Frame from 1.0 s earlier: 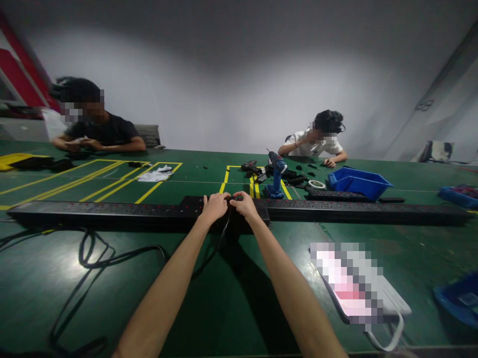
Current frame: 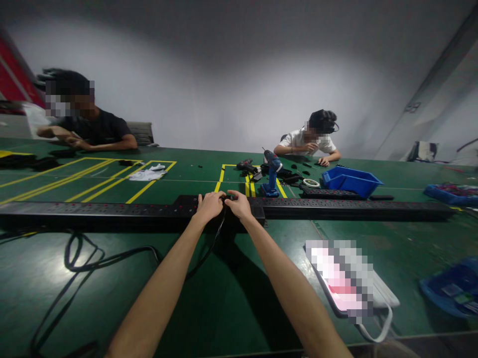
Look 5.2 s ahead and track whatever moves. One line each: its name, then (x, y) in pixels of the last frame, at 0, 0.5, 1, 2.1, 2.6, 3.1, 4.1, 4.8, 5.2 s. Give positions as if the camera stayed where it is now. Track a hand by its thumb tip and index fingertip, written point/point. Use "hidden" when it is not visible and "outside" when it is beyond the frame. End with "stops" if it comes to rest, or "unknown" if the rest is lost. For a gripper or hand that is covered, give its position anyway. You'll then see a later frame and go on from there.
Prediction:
black power plug with cord: (225, 200) (224, 202) (224, 202) (225, 202) (224, 201) (239, 205) (229, 233) stops
right hand: (226, 201)/(227, 192) (226, 201)/(224, 197) (225, 200)/(224, 198) (226, 199)/(224, 198) (226, 197)/(226, 195) (240, 208)/(241, 197) (249, 208)/(245, 209) (288, 205)/(296, 202) (286, 206)/(291, 202)

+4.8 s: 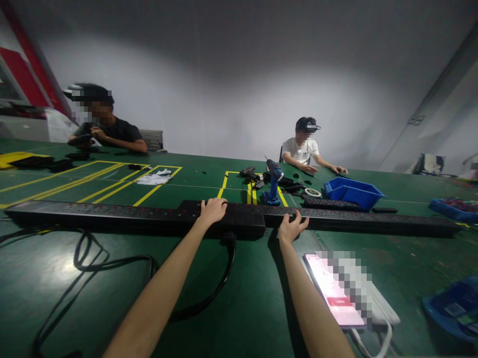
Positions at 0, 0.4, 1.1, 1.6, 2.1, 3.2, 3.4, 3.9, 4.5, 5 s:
left hand: (227, 203)/(228, 202) (230, 202)/(229, 205) (224, 201)/(219, 204) (222, 201)/(216, 204) (219, 200)/(212, 203) (211, 195)/(197, 195) (198, 193)/(181, 196) (191, 196)/(178, 201) (191, 196)/(180, 200) (223, 225)/(230, 223)
right hand: (289, 214)/(297, 211) (286, 215)/(292, 211) (282, 215)/(286, 212) (282, 215)/(285, 212) (278, 214)/(280, 212) (274, 212)/(283, 210) stops

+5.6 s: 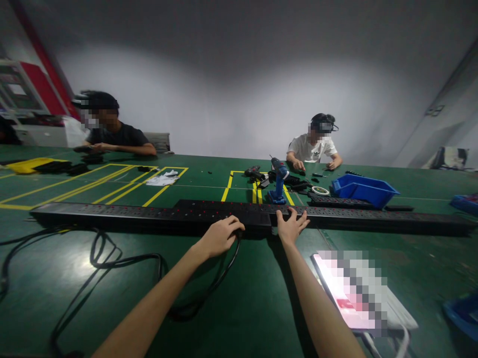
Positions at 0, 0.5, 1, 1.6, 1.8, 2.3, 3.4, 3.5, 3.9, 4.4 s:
black power plug with cord: (238, 233) (232, 204) stops
left hand: (236, 233)/(245, 229) (236, 204)/(240, 197) (234, 203)/(235, 195) (234, 204)/(234, 196) stops

